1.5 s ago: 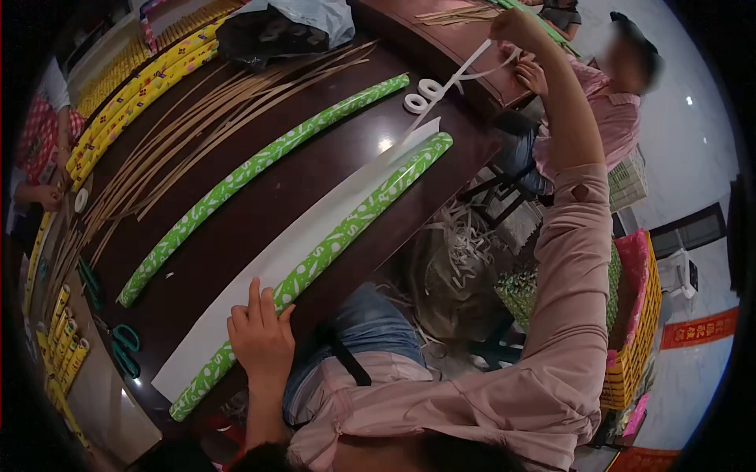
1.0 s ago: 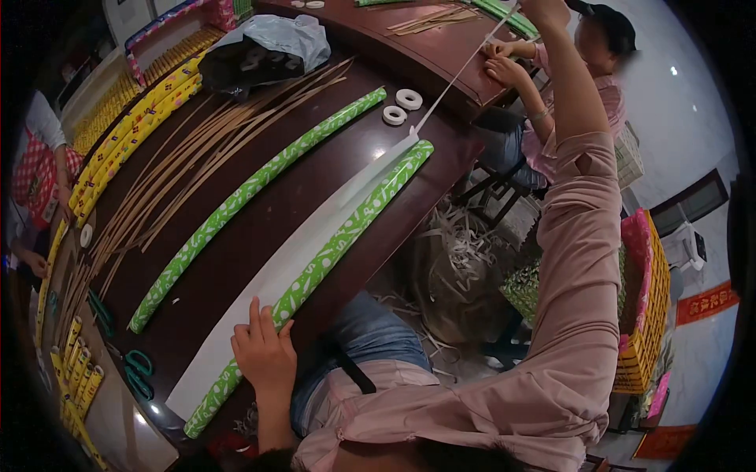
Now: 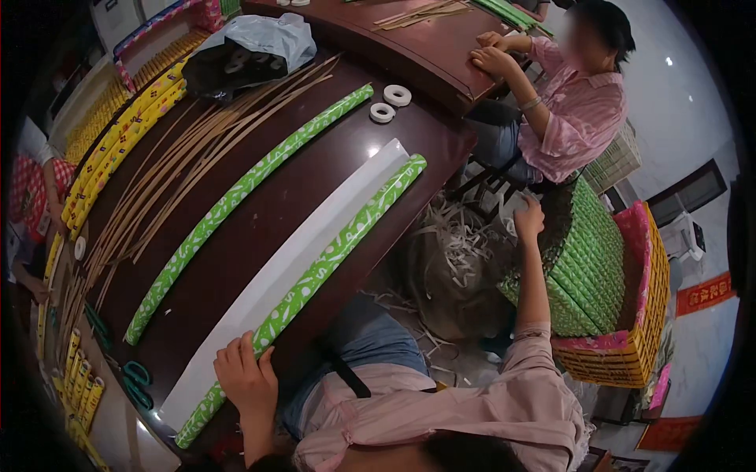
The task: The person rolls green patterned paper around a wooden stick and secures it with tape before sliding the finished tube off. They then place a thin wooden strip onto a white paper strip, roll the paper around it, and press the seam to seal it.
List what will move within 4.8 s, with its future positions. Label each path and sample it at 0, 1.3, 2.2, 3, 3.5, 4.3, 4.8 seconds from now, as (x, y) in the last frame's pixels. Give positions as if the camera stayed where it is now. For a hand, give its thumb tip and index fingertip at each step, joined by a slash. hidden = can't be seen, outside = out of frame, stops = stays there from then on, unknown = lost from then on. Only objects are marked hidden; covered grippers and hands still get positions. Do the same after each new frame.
green patterned paper roll with white backing: (302, 281) (302, 281) (273, 313) (212, 357) (197, 382) stops
thin wooden strip: hidden hidden hidden hidden (156, 206) hidden (657, 134)
left hand: (265, 349)/(248, 333) (266, 348)/(249, 333) (274, 338)/(247, 320) (211, 400)/(191, 383) unknown
right hand: (518, 208)/(524, 197) (402, 147)/(398, 142) (303, 308)/(278, 296) (263, 296)/(233, 284) (128, 247)/(128, 244) unknown

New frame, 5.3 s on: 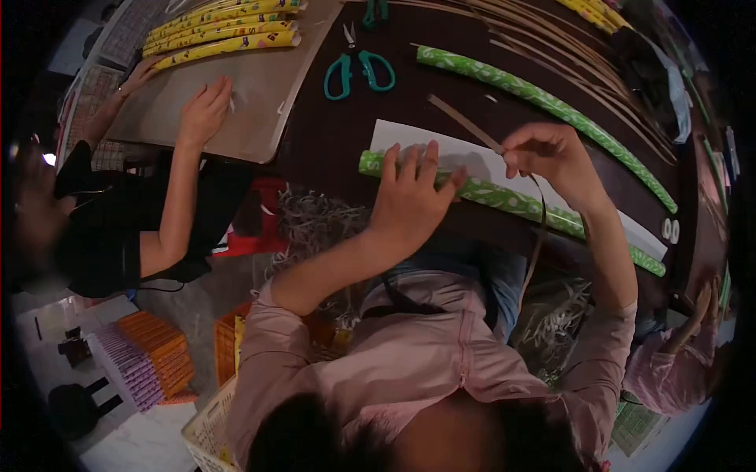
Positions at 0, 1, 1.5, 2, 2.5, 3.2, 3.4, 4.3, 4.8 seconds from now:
thin wooden strip: (543, 218) (494, 148) (494, 171) (495, 185) (498, 192) (495, 194) (495, 196) (514, 163) (526, 174)
left hand: (441, 190)/(458, 169) (423, 188)/(433, 155) (428, 191)/(434, 161) (430, 186)/(431, 161) (433, 193)/(437, 164) (429, 194)/(433, 164) (431, 191)/(436, 161) (426, 195)/(435, 161) (409, 192)/(432, 163)
right hand: (510, 155)/(504, 151) (486, 129)/(489, 145) (452, 146)/(460, 152) (434, 144)/(438, 145) (437, 143)/(440, 144) (434, 139)/(439, 142) (434, 141)/(441, 143) (538, 176)/(546, 169) (585, 195)/(596, 192)

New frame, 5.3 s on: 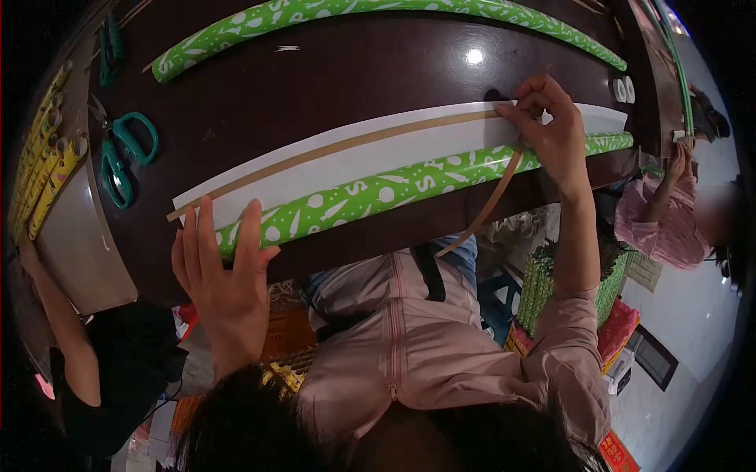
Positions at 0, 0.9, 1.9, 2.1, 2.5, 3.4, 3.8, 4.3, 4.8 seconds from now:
thin wooden strip: (408, 127) (416, 122) (437, 125) (445, 123) (445, 118) (444, 119) (430, 129) stops
left hand: (256, 247)/(251, 205) (449, 196)/(446, 134) (413, 184)/(437, 135) (421, 183)/(434, 138) (425, 178)/(424, 138) (418, 179)/(427, 136) (422, 181)/(436, 136) (436, 182)/(442, 142) (431, 182)/(439, 142)
right hand: (501, 106)/(518, 99) (503, 109)/(518, 97) (648, 137)/(649, 131) (636, 127)/(639, 123) (617, 119)/(623, 113) (616, 116)/(626, 111) (636, 119)/(641, 116) (541, 108)/(536, 83) (532, 107)/(531, 93)

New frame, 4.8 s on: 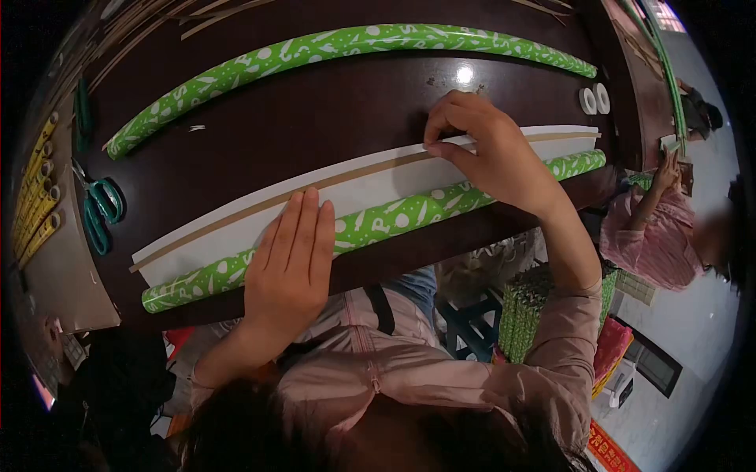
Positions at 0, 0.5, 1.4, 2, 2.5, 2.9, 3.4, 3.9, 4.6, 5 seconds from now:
green patterned paper roll with white backing: (387, 212) (387, 212) (387, 212) (387, 212) (354, 153) (390, 124) (414, 122) (433, 131) (396, 165) (402, 160)
thin wooden strip: (373, 169) (373, 169) (373, 169) (373, 169) (373, 169) (373, 169) (373, 169) (373, 169) (401, 126) (407, 128)
left hand: (317, 244)/(321, 206) (315, 244)/(321, 205) (317, 242)/(322, 205) (318, 250)/(315, 211) (329, 249)/(319, 222) (298, 234)/(284, 218) (296, 226)/(284, 219) (184, 351)/(144, 325) (172, 327)/(143, 298) (194, 283)/(189, 267)
right hand: (439, 147)/(432, 133) (443, 159)/(419, 139) (434, 158)/(406, 147) (412, 168)/(381, 135) (393, 212)/(390, 189) (420, 198)/(437, 154) (409, 202)/(426, 159) (423, 195)/(443, 168) (428, 197)/(440, 178) (407, 228)/(426, 202)

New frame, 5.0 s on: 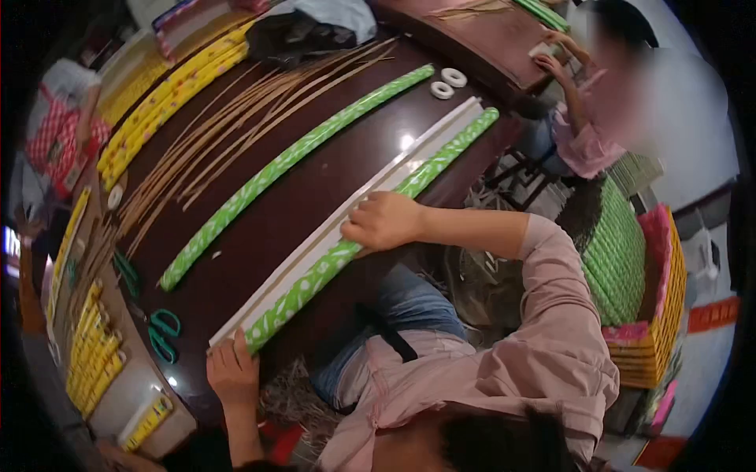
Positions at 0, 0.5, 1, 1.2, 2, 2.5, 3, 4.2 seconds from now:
green patterned paper roll with white backing: (360, 227) (368, 213) (374, 213) (373, 212) (353, 249) (321, 282) (339, 267) (334, 276)
thin wooden strip: (352, 210) (352, 210) (329, 210) (326, 213) (333, 250) stops
left hand: (246, 353)/(236, 327) (229, 365)/(217, 336) (206, 348)/(196, 317) (203, 350)/(193, 319) (220, 389)/(210, 359) (215, 392)/(197, 365) (165, 410)/(170, 372) (261, 359)/(251, 334)
right hand: (361, 250)/(353, 224) (360, 260)/(358, 217) (486, 140)/(489, 133) (481, 138)/(483, 136) (467, 143)/(467, 124) (419, 203)/(410, 176) (427, 196)/(417, 170) (356, 219)/(338, 201)

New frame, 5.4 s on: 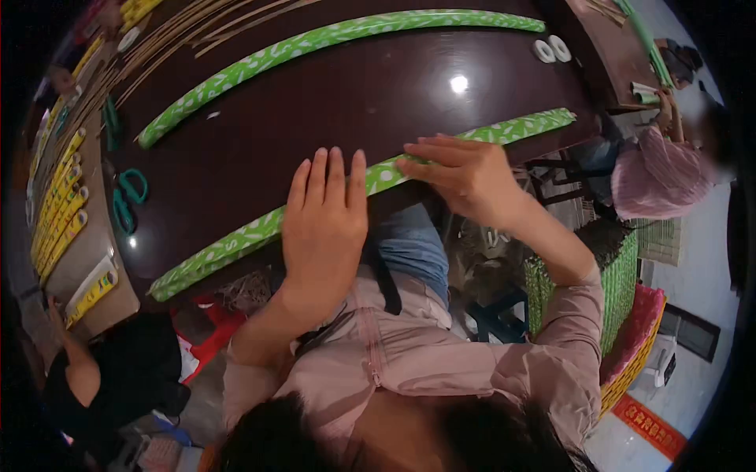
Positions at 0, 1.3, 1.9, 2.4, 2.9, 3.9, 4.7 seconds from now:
green patterned paper roll with white backing: (376, 178) (456, 159) (457, 156) (456, 156) (455, 157) (440, 162) (458, 153)
left hand: (351, 203)/(354, 157) (343, 204)/(366, 168) stops
right hand: (434, 177)/(405, 161) (571, 126)/(561, 129) (575, 124)/(563, 125) (569, 126)/(560, 127) (565, 128)/(561, 127) (574, 146)/(565, 134) (561, 142)/(571, 110)

